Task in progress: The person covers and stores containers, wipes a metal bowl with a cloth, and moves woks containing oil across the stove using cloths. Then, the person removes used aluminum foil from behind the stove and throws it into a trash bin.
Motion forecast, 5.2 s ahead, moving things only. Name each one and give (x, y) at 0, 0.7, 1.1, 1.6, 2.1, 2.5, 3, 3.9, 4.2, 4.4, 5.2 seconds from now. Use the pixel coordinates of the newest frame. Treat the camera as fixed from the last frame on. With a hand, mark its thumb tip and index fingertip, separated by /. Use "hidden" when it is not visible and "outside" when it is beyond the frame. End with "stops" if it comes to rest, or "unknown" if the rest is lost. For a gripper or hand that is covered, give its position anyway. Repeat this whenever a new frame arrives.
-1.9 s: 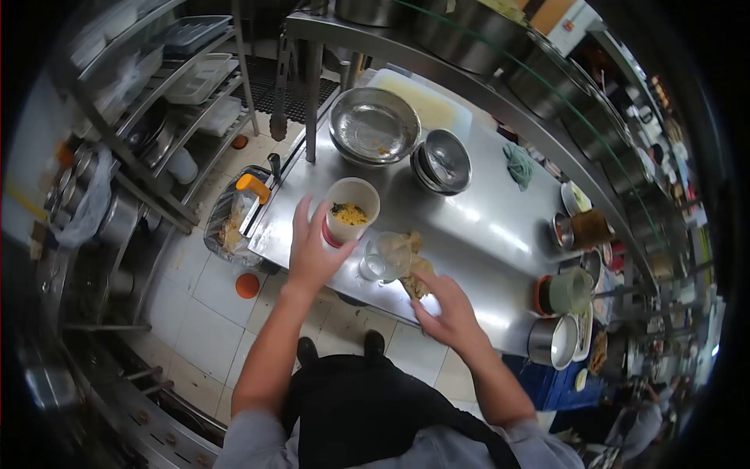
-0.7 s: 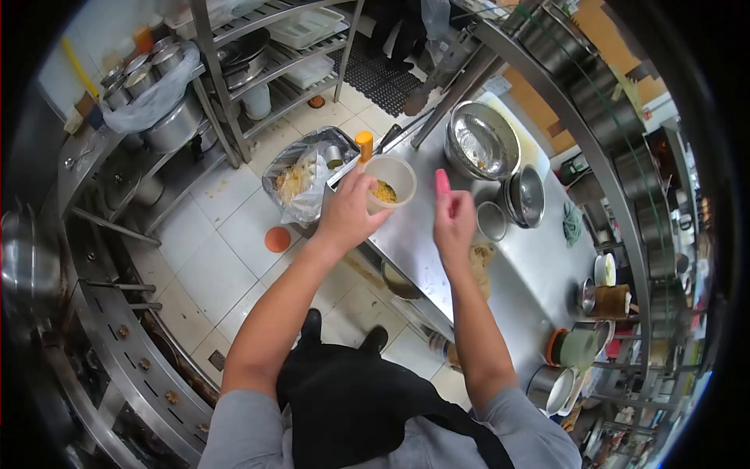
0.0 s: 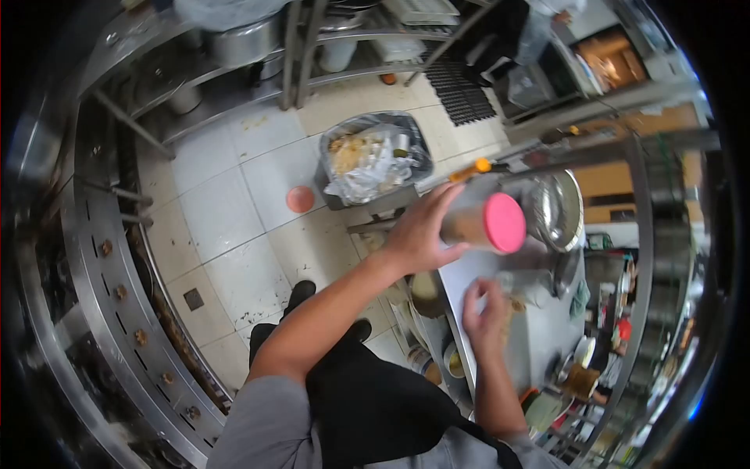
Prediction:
orange round lid: (300, 199) (303, 197) (303, 208) (303, 224) (288, 263) (355, 280) (430, 234) (430, 226) (430, 226) (430, 226) hidden
small metal pot with pale liquid: (425, 292) (425, 292) (425, 292) (425, 292) (425, 292) (425, 292) (425, 292) (431, 285) (439, 273) (440, 272) hidden
left hand: (455, 241)/(450, 188) (309, 203)/(302, 181) (308, 214)/(299, 198) (305, 225)/(304, 214) (287, 257)/(287, 249) (343, 275)/(342, 273) (427, 235)/(421, 237) (417, 288)/(409, 274) (425, 277)/(415, 262) (418, 279)/(412, 268) (516, 260)/(542, 223)
right hand: (474, 285)/(478, 281) (444, 307)/(437, 297) (439, 281)/(434, 270) (437, 294)/(434, 283) (436, 298)/(433, 288) (432, 298)/(430, 288) (426, 287)/(423, 278) (430, 284)/(429, 277) (426, 287)/(430, 278) (429, 288)/(427, 279) (427, 298)/(433, 295)

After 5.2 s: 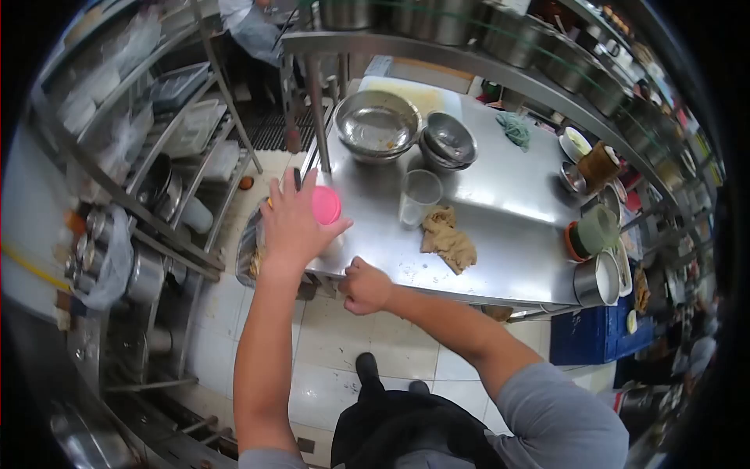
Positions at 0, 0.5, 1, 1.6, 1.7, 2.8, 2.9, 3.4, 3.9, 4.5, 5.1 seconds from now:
translucent plastic container with yellow contents: (325, 226) (354, 240) (582, 393) outside hidden hidden hidden hidden hidden hidden hidden
pink round lid: (323, 205) (359, 216) (623, 401) hidden hidden hidden hidden hidden hidden hidden hidden
left hand: (333, 224)/(311, 184) (375, 244)/(370, 194) (605, 420)/(633, 386) outside unknown
right hand: (351, 303)/(355, 296) (440, 383)/(440, 380) (596, 408)/(596, 391) unknown

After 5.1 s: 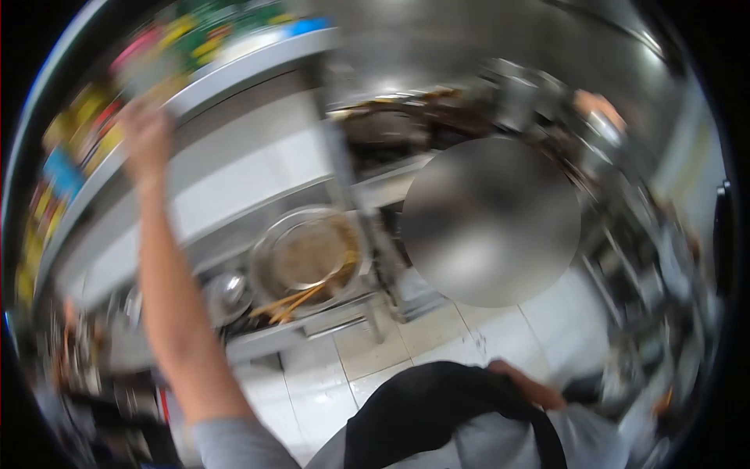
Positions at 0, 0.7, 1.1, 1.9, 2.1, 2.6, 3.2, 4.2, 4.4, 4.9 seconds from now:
left hand: (153, 116)/(146, 121) outside outside (369, 389)/(364, 394) (447, 340)/(444, 343) (513, 322)/(513, 316) (536, 325)/(532, 329) (593, 281)/(588, 281) (621, 281)/(616, 280) (681, 321)/(681, 323)
right hand: (480, 375)/(482, 373) (414, 348)/(415, 348) (397, 386)/(395, 389) (431, 355)/(433, 354) (441, 343)/(442, 344) (468, 330)/(468, 333) (523, 410)/(520, 413) (597, 382)/(590, 386) (620, 360)/(614, 365) (677, 339)/(673, 341)

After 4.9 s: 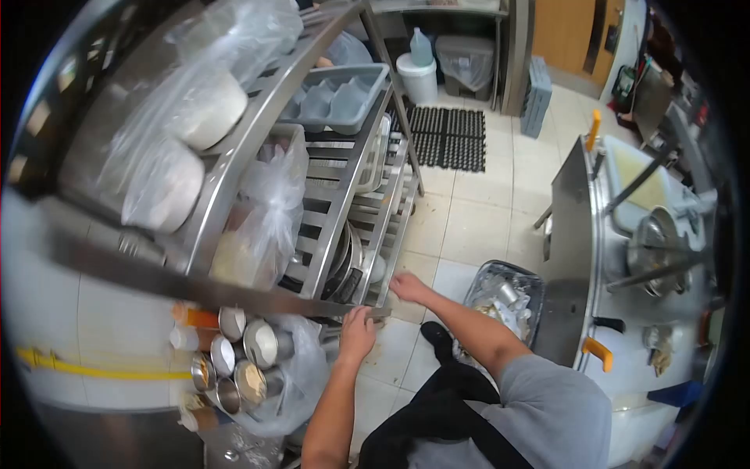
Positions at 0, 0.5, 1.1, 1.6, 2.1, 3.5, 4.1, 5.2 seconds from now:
tan cloth: (661, 359) (661, 359) (661, 359) (661, 359) (661, 359) (661, 359) (661, 359) (676, 359)
large steel mixing bowl: (349, 260) (350, 252) (350, 241) (348, 244) (356, 231) (554, 330) outside hidden
dark metal pan: (336, 260) (342, 273) (332, 271) (327, 276) (329, 278) (358, 242) hidden hidden
left hand: (371, 320)/(369, 310) (332, 275)/(335, 277) (311, 284)/(313, 282) (304, 288)/(307, 286) (297, 292)/(300, 288) (357, 278)/(367, 274) (446, 396)/(442, 397) (677, 375)/(680, 367)
right hand: (389, 285)/(393, 289) (338, 234)/(340, 231) (323, 232)/(320, 232) (335, 234)/(341, 236) (334, 221)/(336, 225) (550, 402)/(547, 420) outside unknown

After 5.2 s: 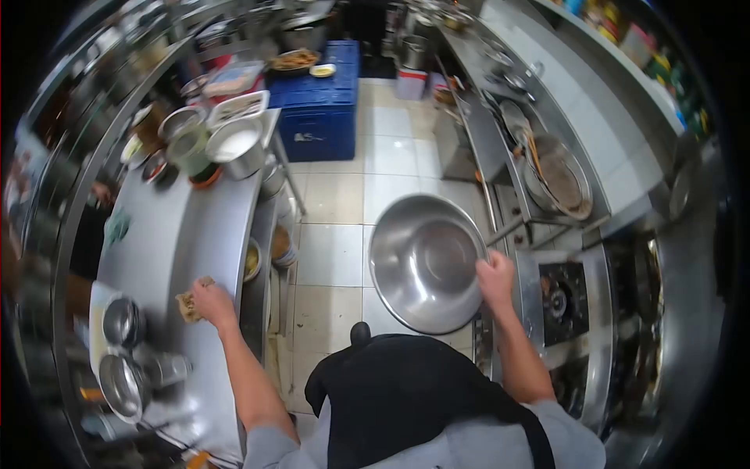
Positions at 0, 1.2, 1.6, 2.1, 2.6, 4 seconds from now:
tan cloth: (190, 306) (379, 115) (374, 150) (349, 141) (366, 104) (373, 55)
large steel mixing bowl: (428, 264) (394, 76) (354, 111) (415, 114) (430, 56) hidden
left hand: (209, 284)/(203, 280) (369, 110)/(368, 108) (358, 131)/(359, 142) (328, 124)/(333, 130) (358, 91)/(360, 96) (366, 40)/(368, 47)
right hand: (481, 263)/(489, 272) (439, 87)/(450, 91) (401, 115)/(400, 114) (442, 118)/(446, 119) (457, 63)/(459, 64) (376, 62)/(368, 61)

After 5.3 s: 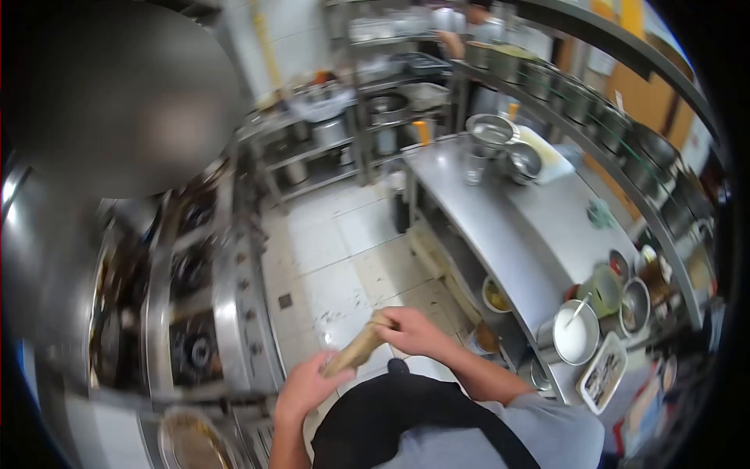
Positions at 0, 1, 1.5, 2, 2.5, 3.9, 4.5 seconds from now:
tan cloth: (357, 347) (389, 205) (393, 208) (397, 211) (401, 214) (305, 207) (228, 271)
green cloth: (599, 213) (599, 213) (588, 207) (572, 198) (547, 185) (322, 161) (222, 200)
left hand: (345, 368)/(336, 364) (390, 198)/(397, 199) (410, 222)/(409, 222) unknown
right hand: (381, 329)/(384, 327) (576, 220)/(578, 220) (588, 224)/(589, 227) unknown

